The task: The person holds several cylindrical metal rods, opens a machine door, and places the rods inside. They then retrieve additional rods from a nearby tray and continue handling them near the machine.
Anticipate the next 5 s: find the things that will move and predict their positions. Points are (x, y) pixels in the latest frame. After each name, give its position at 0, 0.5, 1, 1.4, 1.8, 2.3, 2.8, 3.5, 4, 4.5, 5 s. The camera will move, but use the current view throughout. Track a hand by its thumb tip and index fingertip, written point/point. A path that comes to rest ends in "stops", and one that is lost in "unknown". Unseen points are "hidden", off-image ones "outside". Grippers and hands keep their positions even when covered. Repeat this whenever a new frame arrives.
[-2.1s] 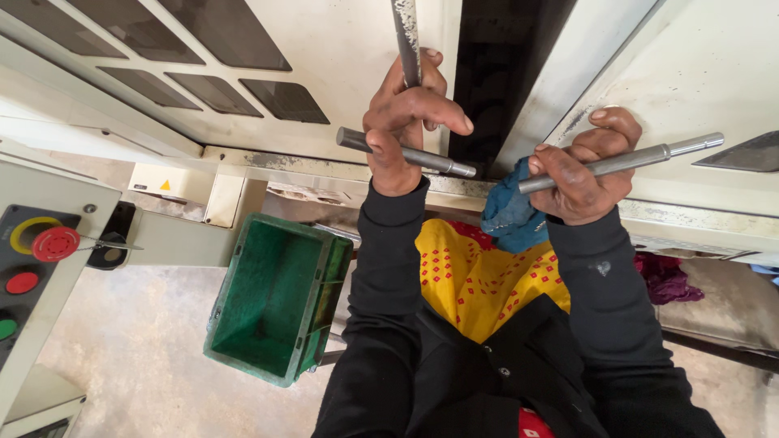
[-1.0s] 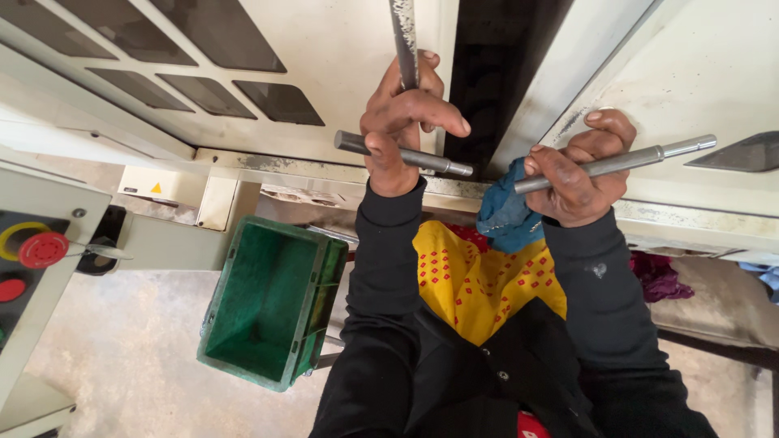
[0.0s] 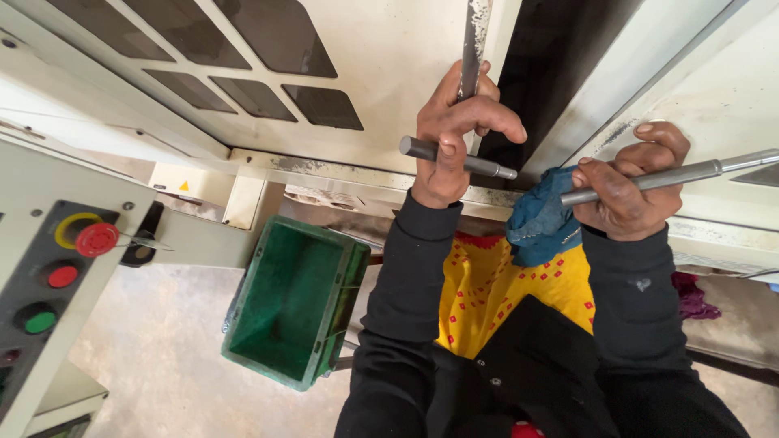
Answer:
dark metal rod with stepped tip: (459, 159) (473, 154) (481, 164) (491, 164) (494, 164) stops
shiny silver stepped rod: (671, 178) (667, 164) (671, 151) (688, 164) (691, 173) stops
blue cloth rag: (543, 219) (546, 221) (575, 228) (582, 227) stops
left hand: (442, 145)/(514, 135) (478, 125)/(526, 122) (479, 142)/(523, 120) (488, 146)/(532, 122) (486, 150)/(533, 123) (494, 152)/(536, 125) stops
right hand: (563, 169)/(581, 168) (575, 155)/(586, 156) (577, 151)/(587, 155) (589, 155)/(600, 159) (587, 165)/(598, 165) (591, 164)/(603, 166) stops

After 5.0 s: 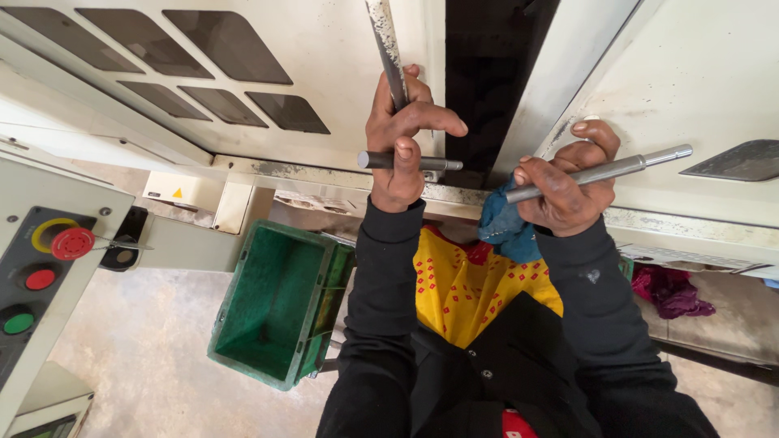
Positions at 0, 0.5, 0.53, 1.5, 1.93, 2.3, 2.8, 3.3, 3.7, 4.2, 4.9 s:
left hand: (396, 146)/(456, 127) (399, 146)/(456, 127) (400, 145)/(457, 128) (399, 144)/(457, 127) (400, 145)/(459, 127) (403, 143)/(460, 126) (403, 144)/(459, 127) (406, 144)/(461, 127) (406, 143)/(461, 127) (406, 145)/(460, 128) (413, 143)/(465, 128)

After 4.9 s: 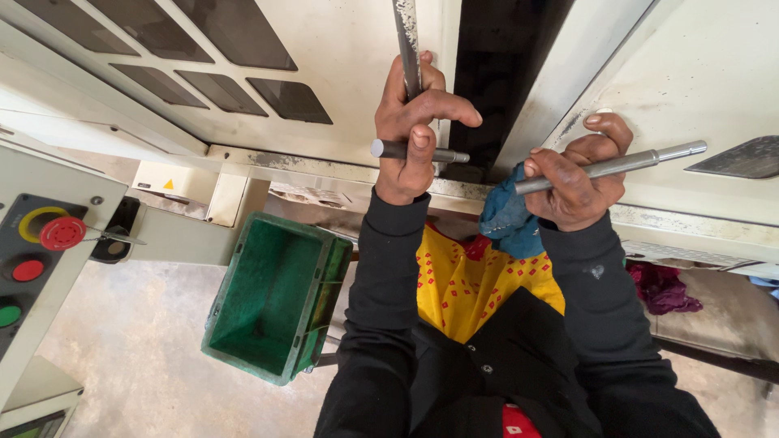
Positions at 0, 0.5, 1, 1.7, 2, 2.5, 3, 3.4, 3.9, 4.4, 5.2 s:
dark metal rod with stepped tip: (420, 152) (421, 153) (420, 155) (421, 155) (421, 155) (420, 156) (419, 156) (419, 154) (412, 153) (396, 150) (393, 149)
cream sliding door with handle and window grid: (298, 69) (298, 69) (298, 69) (298, 69) (298, 69) (298, 69) (298, 69) (298, 69) (299, 70) (286, 68) (272, 70)
left hand: (419, 133)/(472, 116) (421, 134)/(471, 116) (420, 137)/(471, 118) (421, 137)/(472, 117) (420, 136)/(471, 117) (418, 138)/(468, 117) (411, 139)/(468, 118) (415, 136)/(470, 115) (399, 140)/(467, 121) (373, 139)/(449, 120) (381, 138)/(438, 109)

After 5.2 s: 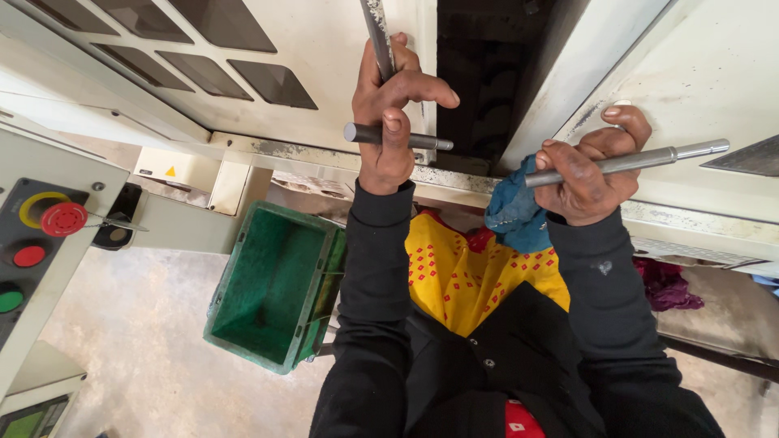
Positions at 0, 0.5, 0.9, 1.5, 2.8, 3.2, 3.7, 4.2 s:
dark metal rod with stepped tip: (398, 137) (400, 137) (398, 138) (398, 138) (398, 138) (395, 135) (348, 113) (219, 94)
shiny silver stepped rod: (627, 163) (626, 162) (624, 160) (624, 161) (621, 160) (623, 161) (745, 197) hidden
cream sliding door with handle and window grid: (278, 52) (276, 53) (276, 53) (276, 53) (276, 53) (277, 52) (269, 39) (148, 44)
cream sliding door with window: (705, 85) (705, 85) (705, 85) (705, 85) (705, 85) (700, 86) outside hidden
blue cloth rag: (519, 209) (518, 210) (516, 208) (516, 209) (515, 209) (518, 210) (585, 220) hidden
left hand: (385, 124)/(445, 98) (387, 120)/(446, 98) (386, 121)/(446, 95) (388, 119)/(447, 97) (390, 118)/(446, 97) (398, 113)/(448, 99) (348, 82)/(392, 89) (181, 48)/(221, 46)
right hand: (531, 148)/(545, 148) (530, 147)/(543, 148) (528, 146)/(542, 146) (529, 146)/(541, 146) (528, 147)/(542, 146) (543, 140)/(544, 144) (675, 158)/(681, 166) unknown

